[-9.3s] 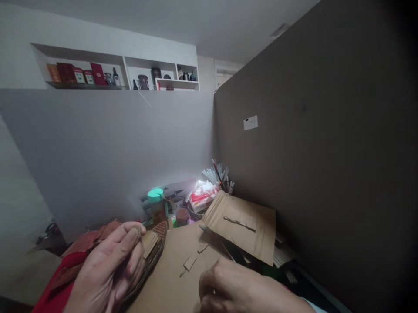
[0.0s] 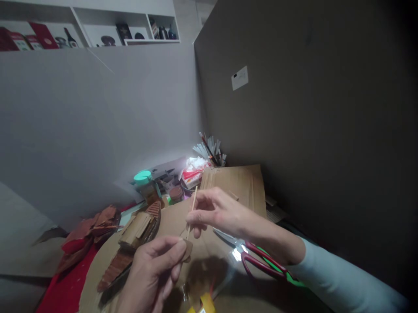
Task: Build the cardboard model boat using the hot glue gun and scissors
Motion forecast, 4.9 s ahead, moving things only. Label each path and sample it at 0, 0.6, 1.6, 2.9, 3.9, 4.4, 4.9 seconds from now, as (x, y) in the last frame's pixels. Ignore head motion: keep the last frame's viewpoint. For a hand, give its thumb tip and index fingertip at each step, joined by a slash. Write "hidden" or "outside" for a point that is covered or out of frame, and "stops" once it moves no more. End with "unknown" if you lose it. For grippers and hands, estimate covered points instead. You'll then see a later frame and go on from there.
thin wooden stick: (192, 211) (191, 213) (203, 222) (214, 229) (182, 288) outside outside
small cardboard piece: (187, 250) (185, 248) (199, 248) hidden hidden hidden hidden
left hand: (187, 240)/(182, 251) (188, 240)/(181, 246) (203, 238)/(207, 264) (212, 241)/(215, 264) (170, 261)/(164, 262) (145, 309)/(150, 306) outside
right hand: (184, 220)/(195, 224) (177, 222)/(192, 226) (196, 219)/(205, 224) (207, 224)/(214, 233) (194, 291)/outside outside outside

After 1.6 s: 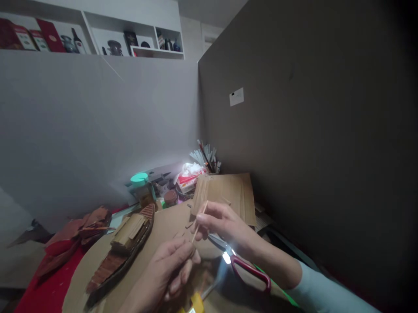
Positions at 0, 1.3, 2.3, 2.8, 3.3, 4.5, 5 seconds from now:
thin wooden stick: (199, 222) (207, 230) (176, 284) (160, 309) outside (168, 291) (177, 276)
left hand: (198, 237)/(200, 262) (206, 241)/(206, 263) (166, 258)/(159, 260) (140, 303)/(143, 303) outside (148, 293)/(151, 291) (89, 278)/(85, 282)
right hand: (193, 218)/(200, 224) (201, 225)/(207, 234) (188, 285)/(198, 308) outside outside (190, 276)/(194, 288) (197, 261)/(201, 273)

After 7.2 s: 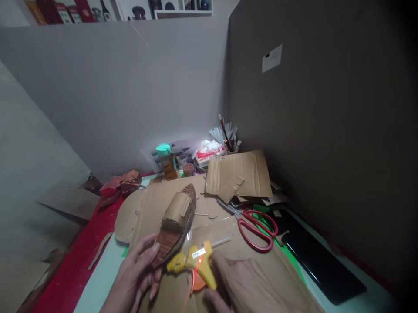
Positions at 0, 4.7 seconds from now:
cardboard model boat: (175, 223) (187, 216)
left hand: (164, 244)/(159, 237) (167, 186)/(169, 186)
right hand: (214, 290)/(213, 278) (230, 180)/(233, 182)

